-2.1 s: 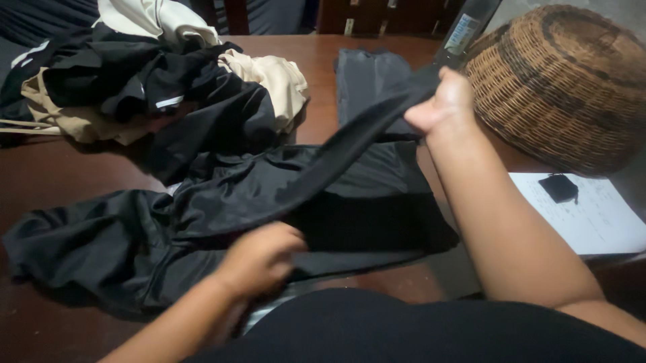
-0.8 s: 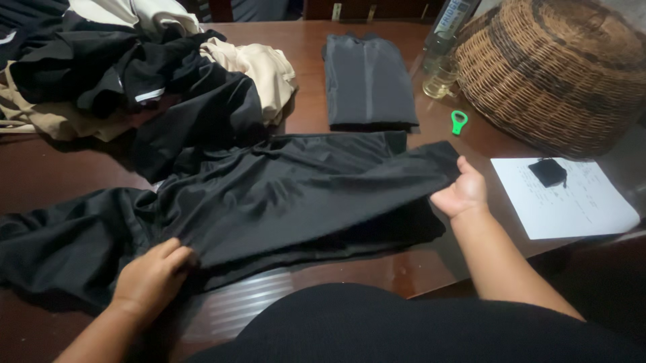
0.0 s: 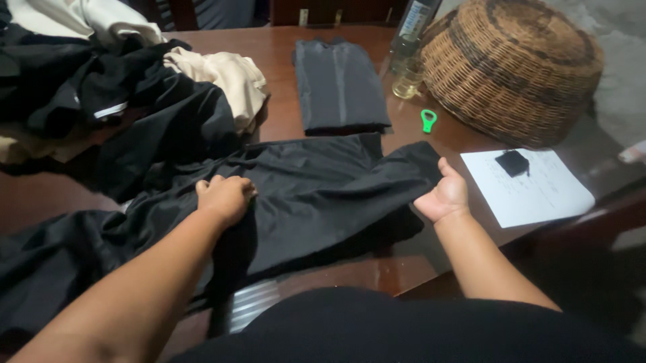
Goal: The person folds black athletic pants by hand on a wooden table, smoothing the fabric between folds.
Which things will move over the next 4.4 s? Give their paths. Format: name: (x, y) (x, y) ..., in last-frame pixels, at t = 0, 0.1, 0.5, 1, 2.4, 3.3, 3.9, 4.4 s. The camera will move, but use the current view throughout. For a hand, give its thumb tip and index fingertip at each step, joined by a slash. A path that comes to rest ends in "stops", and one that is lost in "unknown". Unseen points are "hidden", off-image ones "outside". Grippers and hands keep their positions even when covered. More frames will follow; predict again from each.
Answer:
black athletic garment with ribbed cuffs: (247, 222) (249, 220) (254, 216) (245, 212) (226, 228) stops
left hand: (250, 193)/(252, 194) (249, 188)/(253, 189) (256, 190)/(251, 194) (297, 211)/(304, 197) (290, 238)/(296, 208) (201, 301)/(224, 256) (257, 227)/(249, 202) (253, 228)/(253, 202)
right hand: (440, 155)/(414, 150) (443, 158)/(416, 151) (452, 162)/(426, 155) (441, 162)/(418, 156) (369, 185)/(370, 171) (352, 256)/(334, 245) (342, 199)/(326, 184) (356, 154)/(347, 138)

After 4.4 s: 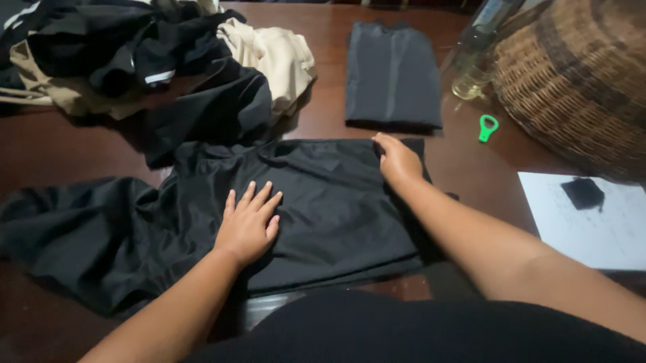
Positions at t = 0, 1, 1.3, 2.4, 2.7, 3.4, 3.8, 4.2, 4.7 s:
black athletic garment with ribbed cuffs: (257, 222) (257, 222) (256, 227) (247, 231) (247, 231) (247, 231) (233, 239) (227, 238) (224, 237)
left hand: (276, 219)/(277, 194) (273, 223)/(278, 200) (277, 192)/(288, 176) (303, 190)/(300, 162) (304, 191)/(301, 163) (195, 204)/(172, 179) (179, 200)/(146, 189) (156, 195)/(148, 191) (132, 210)/(127, 206)
right hand: (383, 153)/(376, 136) (346, 190)/(340, 170) (304, 210)/(293, 186) (352, 166)/(348, 145) (387, 152)/(385, 132) (287, 241)/(277, 212) (338, 216)/(335, 192) stops

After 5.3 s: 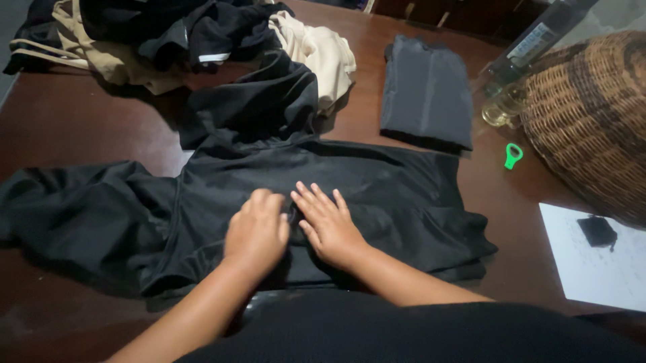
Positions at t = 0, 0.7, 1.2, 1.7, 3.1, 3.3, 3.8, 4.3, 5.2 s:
left hand: (285, 217)/(279, 203) (239, 244)/(224, 232) (218, 232)/(208, 218) (296, 250)/(292, 215) (306, 260)/(307, 223) (269, 243)/(264, 204) (320, 243)/(324, 209) (323, 235)/(320, 201) (273, 190)/(264, 160)
right hand: (301, 226)/(293, 196) (295, 221)/(291, 207) (283, 219)/(277, 190) (387, 227)/(388, 200) (344, 245)/(344, 213) (390, 230)/(395, 201) (330, 245)/(328, 215) (326, 234)/(326, 203) (318, 193)/(318, 164)

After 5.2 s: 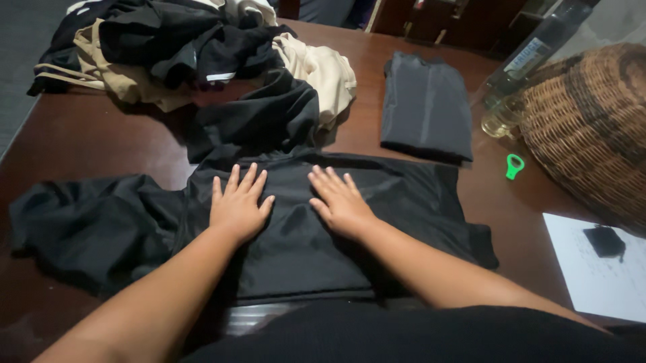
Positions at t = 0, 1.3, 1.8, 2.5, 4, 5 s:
black athletic garment with ribbed cuffs: (268, 227) (267, 217) (265, 207) (265, 230) (256, 244) (236, 240)
left hand: (272, 199)/(263, 170) (211, 119)/(196, 117) (140, 59)/(173, 62) (60, 124)/(95, 126) (256, 196)/(243, 186) (271, 194)/(272, 176)
right hand: (315, 201)/(315, 172) (378, 168)/(378, 154) (404, 165)/(406, 155) (457, 194)/(449, 184) (356, 208)/(350, 189) (279, 212)/(275, 184)

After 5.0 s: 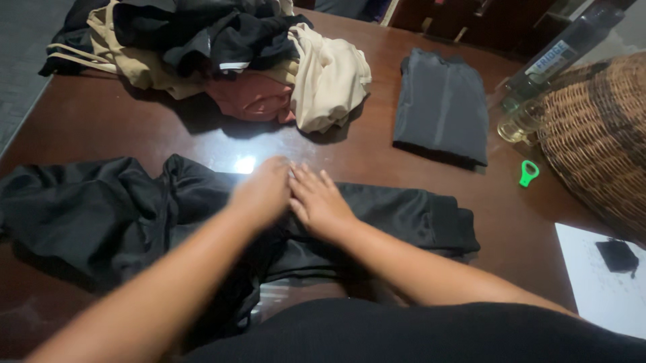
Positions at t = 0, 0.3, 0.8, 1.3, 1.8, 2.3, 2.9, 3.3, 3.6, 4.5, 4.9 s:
left hand: (286, 185)/(288, 167) (304, 212)/(299, 182) (298, 206)/(297, 177) (189, 148)/(141, 152) (167, 181)/(169, 156) (255, 198)/(255, 178) (315, 253)/(318, 206) (267, 236)/(297, 201) (309, 231)/(304, 188) (295, 196)/(278, 162) (291, 207)/(285, 176)
right hand: (293, 203)/(291, 176) (348, 209)/(346, 183) (428, 183)/(432, 171) (287, 227)/(277, 199) (292, 230)/(284, 203) (310, 241)/(308, 229) (343, 236)/(339, 225) (431, 227)/(421, 218) (441, 237)/(431, 219) (385, 200)/(401, 174) (349, 214)/(351, 186)

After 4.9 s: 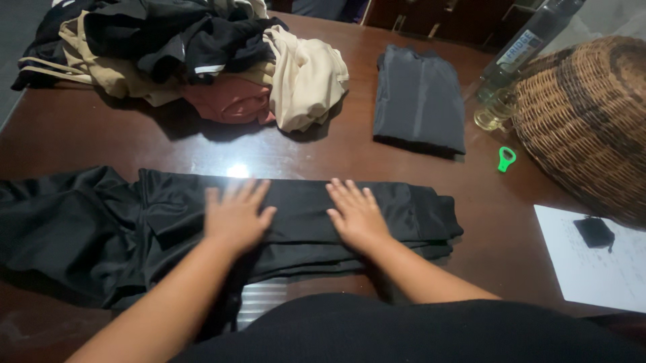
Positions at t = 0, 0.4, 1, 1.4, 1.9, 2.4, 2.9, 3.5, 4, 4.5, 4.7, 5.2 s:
black athletic garment with ribbed cuffs: (232, 232) (232, 232) (232, 232) (232, 232) (232, 232) (229, 232) (230, 231) (234, 234) (244, 226) (240, 236) stops
left hand: (272, 210)/(264, 179) (200, 200)/(174, 175) (252, 210)/(243, 180) (252, 209)/(243, 180) (251, 209)/(243, 180) (251, 212)/(245, 184) (203, 171)/(226, 169) (227, 193)/(237, 185) (220, 197)/(224, 193) (220, 199)/(224, 199) (218, 198)/(221, 196) (224, 213)/(229, 208)
right hand: (330, 212)/(331, 184) (363, 201)/(372, 177) (299, 240)/(295, 207) (298, 240)/(296, 208) (272, 289)/(249, 263) (242, 318)/(204, 307) (266, 195)/(261, 190) (334, 160)/(329, 158) (437, 85)/(419, 82) (346, 208)/(357, 155) (361, 227)/(353, 179) (395, 161)/(390, 164)

